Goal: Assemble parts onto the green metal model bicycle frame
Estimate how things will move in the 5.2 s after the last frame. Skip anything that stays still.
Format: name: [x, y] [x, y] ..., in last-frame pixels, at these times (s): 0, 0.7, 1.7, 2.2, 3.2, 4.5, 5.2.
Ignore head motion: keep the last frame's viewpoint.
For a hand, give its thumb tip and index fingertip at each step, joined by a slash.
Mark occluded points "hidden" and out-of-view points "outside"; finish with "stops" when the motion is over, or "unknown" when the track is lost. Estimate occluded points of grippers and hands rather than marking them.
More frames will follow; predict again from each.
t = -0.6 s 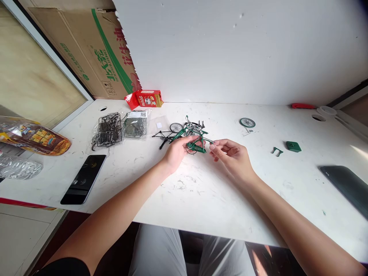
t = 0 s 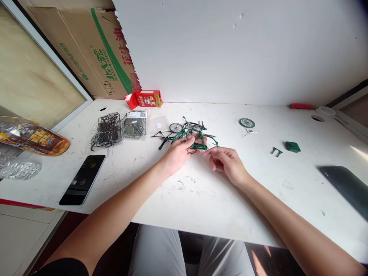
left hand: [197, 137]/[202, 137] [198, 139]/[204, 137] [206, 148]/[209, 137] [205, 147]/[205, 139] [201, 145]/[209, 140] [201, 143]/[202, 140] [197, 139]/[198, 137]
right hand: [211, 149]/[205, 158] [205, 152]/[210, 161] [205, 151]/[210, 160] [207, 149]/[214, 159] [208, 148]/[212, 157] [207, 148]/[215, 161] [212, 148]/[217, 162]

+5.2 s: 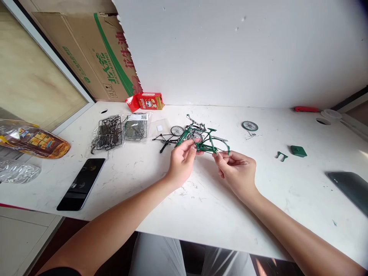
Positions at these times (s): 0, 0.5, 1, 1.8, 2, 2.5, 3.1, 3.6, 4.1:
green model bicycle frame: [201, 140] [201, 140] [201, 141] [201, 142] [202, 142] [202, 141] [213, 135] [198, 159] [195, 168]
left hand: [199, 144]/[200, 141] [198, 144]/[199, 141] [197, 143]/[198, 140] [197, 144]/[198, 141] [198, 144]/[200, 142] [196, 145]/[199, 143] [191, 142]/[194, 158] [178, 122]/[193, 138] [199, 156]/[200, 161]
right hand: [215, 152]/[220, 167] [217, 152]/[223, 165] [216, 152]/[222, 165] [216, 152]/[223, 165] [214, 152]/[221, 163] [212, 152]/[212, 156] [229, 140]/[225, 145] [216, 151]/[212, 158] [213, 157]/[209, 162]

